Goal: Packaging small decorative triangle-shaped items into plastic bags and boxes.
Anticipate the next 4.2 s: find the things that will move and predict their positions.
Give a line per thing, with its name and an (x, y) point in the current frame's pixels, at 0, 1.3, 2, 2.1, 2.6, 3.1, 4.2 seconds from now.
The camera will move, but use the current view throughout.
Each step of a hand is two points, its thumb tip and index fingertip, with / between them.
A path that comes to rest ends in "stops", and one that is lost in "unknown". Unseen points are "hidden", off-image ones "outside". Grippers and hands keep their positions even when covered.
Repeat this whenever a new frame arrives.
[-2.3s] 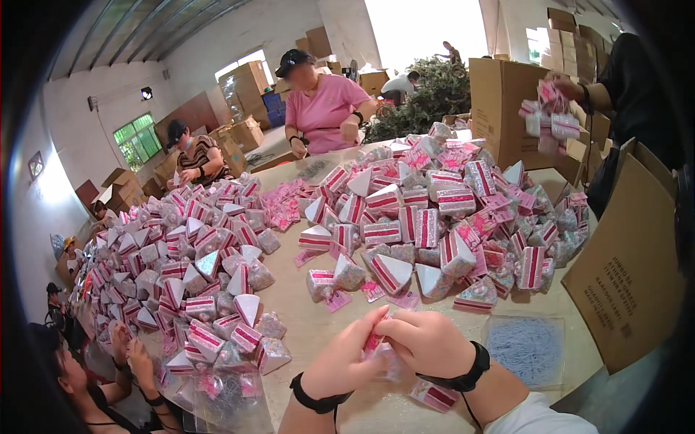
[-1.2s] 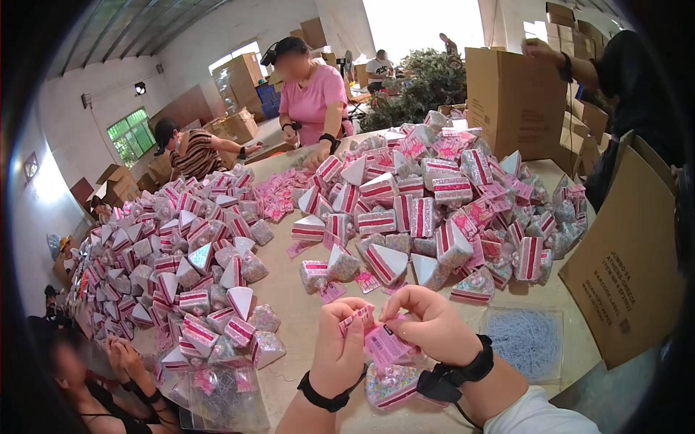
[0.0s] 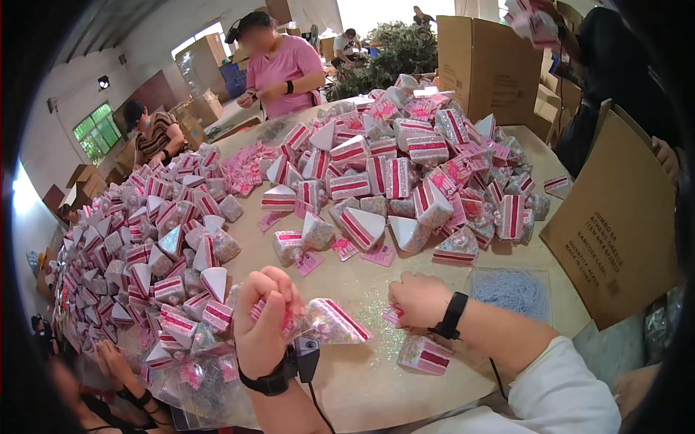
bunch of cake-slice ornaments with pink tags: (324, 321) (306, 328) (348, 375) (348, 369) (352, 342) (349, 334) (342, 301)
glittery cake-slice ornament: (424, 354) (404, 406) hidden hidden hidden hidden hidden
left hand: (275, 296)/(278, 300) (284, 285)/(279, 283) (274, 336)/(340, 288) (281, 327)/(336, 280) (299, 306)/(333, 262) (323, 296)/(282, 242) (306, 299)/(308, 284)
right hand: (399, 314)/(400, 296) (373, 392)/(370, 380) (344, 311)/(339, 305) (340, 308)/(336, 299) (331, 303)/(330, 293) (345, 294)/(337, 277) (428, 311)/(423, 281)

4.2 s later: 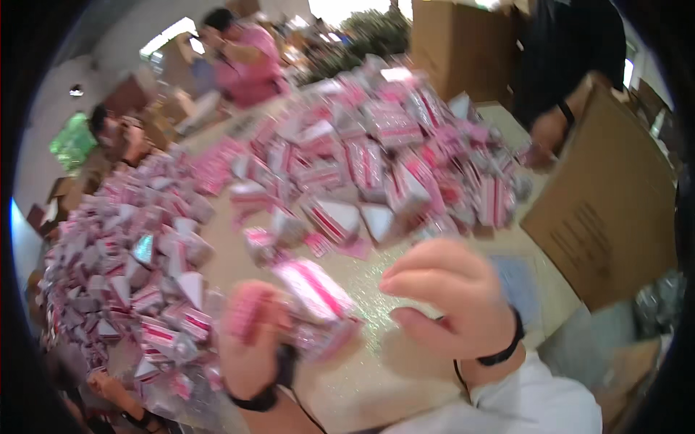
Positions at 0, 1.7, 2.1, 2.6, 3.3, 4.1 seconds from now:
bunch of cake-slice ornaments with pink tags: (309, 307) (320, 306) (312, 352) (311, 355) (323, 356) (376, 362)
left hand: (272, 309)/(272, 292) (288, 317)/(270, 285) (314, 319)/(297, 283) (324, 329)/(313, 290) (379, 321)/(385, 311) (404, 322)/(416, 314)
right hand: (401, 318)/(391, 288) (356, 230)/(358, 229) (417, 257)/(406, 254) (444, 298)/(430, 294) (378, 362)/(384, 358) (400, 300)/(397, 275)

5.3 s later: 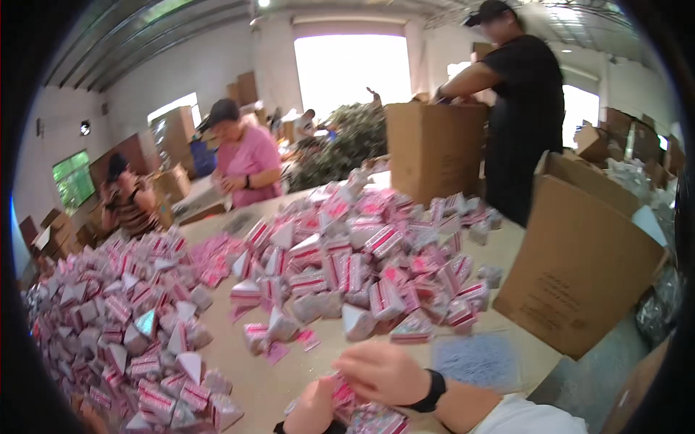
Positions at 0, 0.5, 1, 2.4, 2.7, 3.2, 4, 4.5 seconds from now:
bunch of cake-slice ornaments with pink tags: (358, 412) (355, 404) (350, 402) (337, 392) (338, 393) (336, 395) (346, 412) (221, 381)
left hand: (318, 373)/(352, 381) (325, 391)/(360, 371) (315, 394)/(352, 376) (356, 398)/(356, 380) (354, 397)/(353, 380) (354, 397)/(356, 379) (352, 397)/(356, 382) (189, 378)/(196, 383)
right hand: (350, 377)/(342, 363) (347, 378)/(347, 367) (348, 380)/(350, 372) (353, 388)/(353, 379) (351, 388)/(354, 378) (353, 389)/(355, 381) (366, 389)/(357, 374) (285, 358)/(282, 351)

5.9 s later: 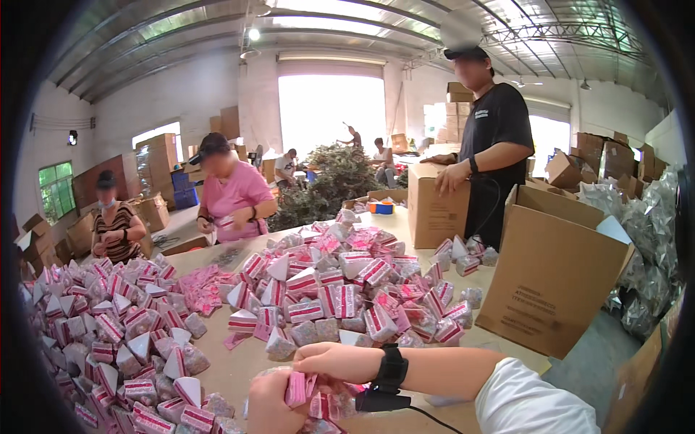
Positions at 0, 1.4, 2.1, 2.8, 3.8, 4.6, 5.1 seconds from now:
bunch of cake-slice ornaments with pink tags: (320, 404) (278, 397) (278, 395) (281, 394) (313, 405) (317, 404) (318, 411)
left hand: (317, 390)/(299, 378) (279, 389)/(270, 372) (271, 393)/(264, 375) (262, 391)/(251, 377) (289, 389)/(284, 380) (311, 394)/(306, 384) (316, 398)/(310, 389)
right hand: (295, 366)/(298, 374) (315, 387)/(313, 380) (304, 389)/(297, 380) (307, 376)/(305, 365) (331, 385)/(321, 382) (335, 385)/(325, 377) (330, 384)/(326, 376)

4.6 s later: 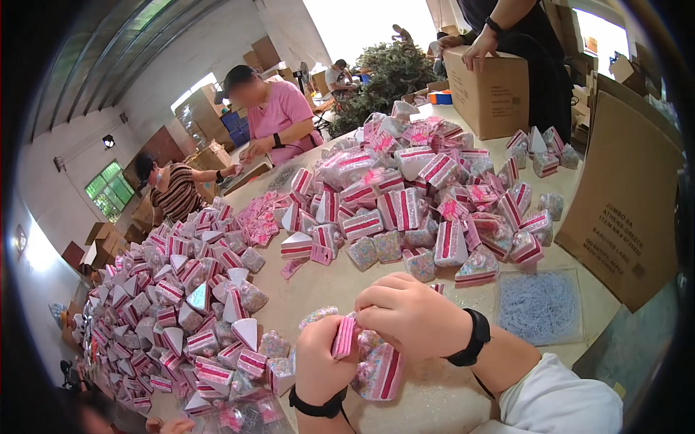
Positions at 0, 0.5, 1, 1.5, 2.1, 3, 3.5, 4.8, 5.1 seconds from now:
bunch of cake-slice ornaments with pink tags: (358, 353) (359, 361) (333, 350) (380, 393) (386, 383) (380, 387) (375, 375) (371, 367) (361, 364)
left hand: (355, 337)/(350, 326) (361, 342)/(355, 331) (345, 329)/(310, 321) (351, 342)/(393, 328) (348, 343)/(391, 338) (387, 373)/(397, 358) (380, 342)/(384, 325) (388, 347)/(391, 329) (377, 350)/(385, 331)
right hand: (378, 331)/(365, 322) (374, 329)/(367, 321) (418, 317)/(424, 305) (386, 351)/(384, 342) (387, 345)/(380, 335) (380, 347)/(372, 333) (371, 342)/(350, 323) (371, 346)/(355, 333) (371, 350)/(358, 344)

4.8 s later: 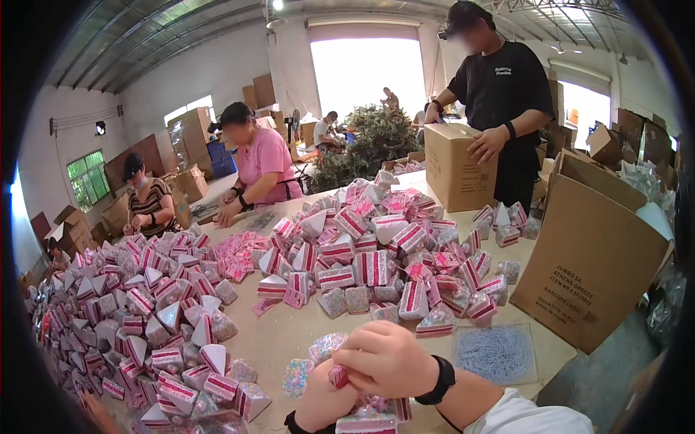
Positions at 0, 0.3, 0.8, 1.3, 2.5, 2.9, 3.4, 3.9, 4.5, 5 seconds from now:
bunch of cake-slice ornaments with pink tags: (347, 391) (341, 386) (331, 388) (317, 383) (318, 389) (338, 393) (347, 395) (344, 395) (355, 407) (350, 399)
thin light-blue tie string: hidden hidden hidden hidden hidden hidden (484, 353) (486, 329) (360, 354) hidden
left hand: (362, 377)/(365, 362) (353, 377)/(361, 361) (351, 374)/(355, 361) (332, 368)/(335, 357) (330, 375)/(337, 359) (362, 390)/(370, 371) (351, 390)/(353, 378) (352, 378)/(352, 377) (354, 372)/(360, 347) (351, 379)/(363, 367)
right hand: (350, 372)/(339, 358) (351, 373)/(344, 364) (353, 374)/(348, 368) (347, 386)/(331, 374) (353, 389)/(332, 377) (367, 391)/(350, 379) (487, 364)/(486, 356) (491, 320)/(488, 321) (368, 361)/(368, 358) (371, 355)/(363, 343)

